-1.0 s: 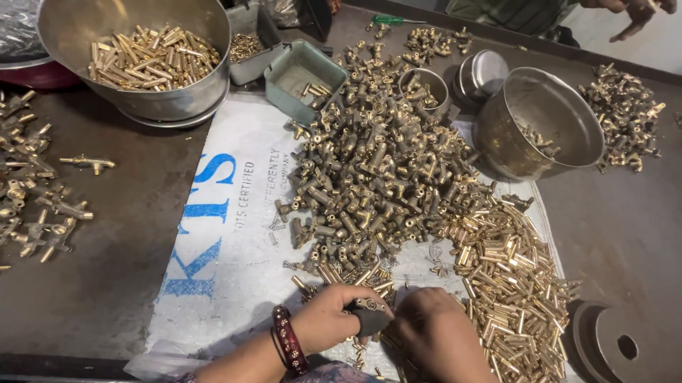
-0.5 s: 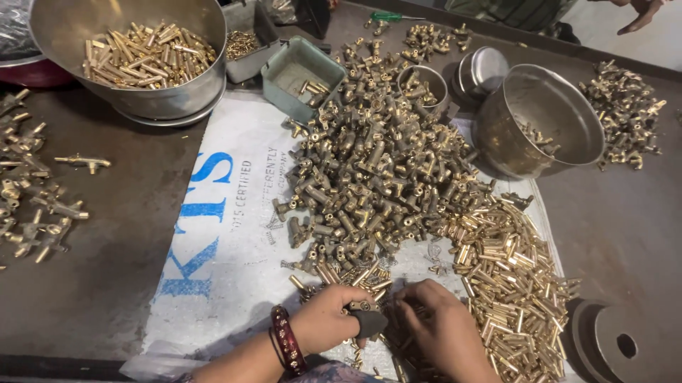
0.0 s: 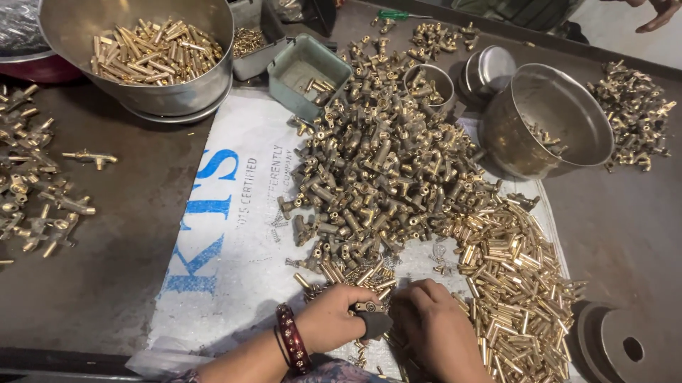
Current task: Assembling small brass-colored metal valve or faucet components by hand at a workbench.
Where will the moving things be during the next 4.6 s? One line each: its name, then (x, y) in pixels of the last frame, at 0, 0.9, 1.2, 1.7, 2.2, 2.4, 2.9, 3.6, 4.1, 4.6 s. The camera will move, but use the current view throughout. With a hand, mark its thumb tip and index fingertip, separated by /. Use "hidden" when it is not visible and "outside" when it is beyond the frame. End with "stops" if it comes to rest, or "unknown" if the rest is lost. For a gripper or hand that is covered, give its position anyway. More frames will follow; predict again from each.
brass valve body: (368, 307) (371, 311) (371, 312) (369, 307) (368, 294) stops
left hand: (382, 323)/(384, 320) (386, 325)/(383, 321) (385, 326)/(384, 320) (385, 320)/(385, 313) (376, 311)/(381, 300) (372, 310)/(379, 301) stops

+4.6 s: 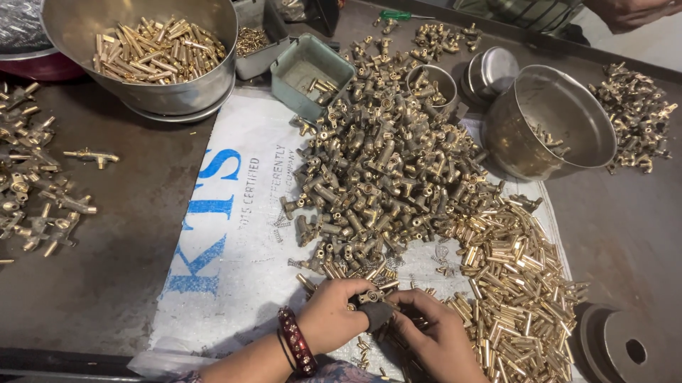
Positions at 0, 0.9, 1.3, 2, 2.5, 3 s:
brass valve body: (370, 298) (371, 299) (369, 298) (367, 305) (376, 311) (367, 311)
small brass valve pin: (391, 304) (392, 301) (387, 299) (396, 299) (390, 305) (377, 306)
left hand: (377, 312)/(378, 303) (374, 314)/(380, 306) (374, 313)/(381, 305) (386, 318)/(387, 302) (391, 329)/(394, 316) (380, 325)/(386, 318)
right hand: (397, 318)/(394, 303) (397, 315)/(396, 300) (400, 313)/(393, 286) (406, 301)/(405, 290) (398, 301)/(403, 298) (386, 306)/(395, 300)

